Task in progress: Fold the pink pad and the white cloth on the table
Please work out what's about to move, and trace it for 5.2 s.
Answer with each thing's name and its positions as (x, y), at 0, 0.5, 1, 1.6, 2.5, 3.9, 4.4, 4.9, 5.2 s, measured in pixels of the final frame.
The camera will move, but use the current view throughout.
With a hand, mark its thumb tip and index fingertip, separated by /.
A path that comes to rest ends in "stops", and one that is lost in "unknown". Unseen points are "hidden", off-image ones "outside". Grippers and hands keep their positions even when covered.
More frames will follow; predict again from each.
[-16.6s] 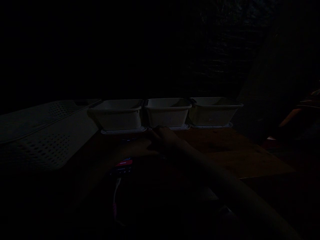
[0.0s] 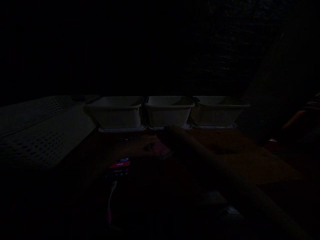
right hand: (167, 134)/(166, 134) (166, 130)/(164, 128) (167, 130)/(165, 130) (168, 131)/(165, 130) (168, 131)/(167, 131) (161, 127)/(162, 129) (159, 130)/(163, 134) (160, 126)/(161, 129) (162, 125)/(162, 125)

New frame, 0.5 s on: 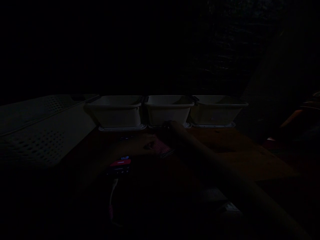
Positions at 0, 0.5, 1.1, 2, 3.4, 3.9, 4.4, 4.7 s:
right hand: (166, 129)/(163, 127) (167, 129)/(165, 129) (167, 130)/(165, 129) (168, 129)/(167, 130) (161, 125)/(161, 128) (159, 129)/(162, 133) (160, 125)/(161, 127) (162, 123)/(162, 124)

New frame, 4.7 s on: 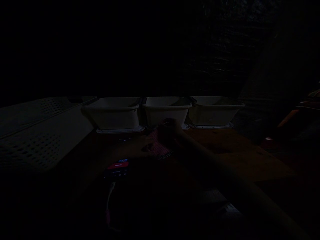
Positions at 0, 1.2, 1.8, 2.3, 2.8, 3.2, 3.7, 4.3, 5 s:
left hand: (153, 154)/(151, 150) (153, 154)/(152, 150) (154, 150)/(151, 149) (152, 133)/(154, 129) (151, 131)/(150, 135) (154, 136)/(151, 133) (153, 134)/(149, 137) (150, 132)/(146, 139) (145, 134)/(143, 134)

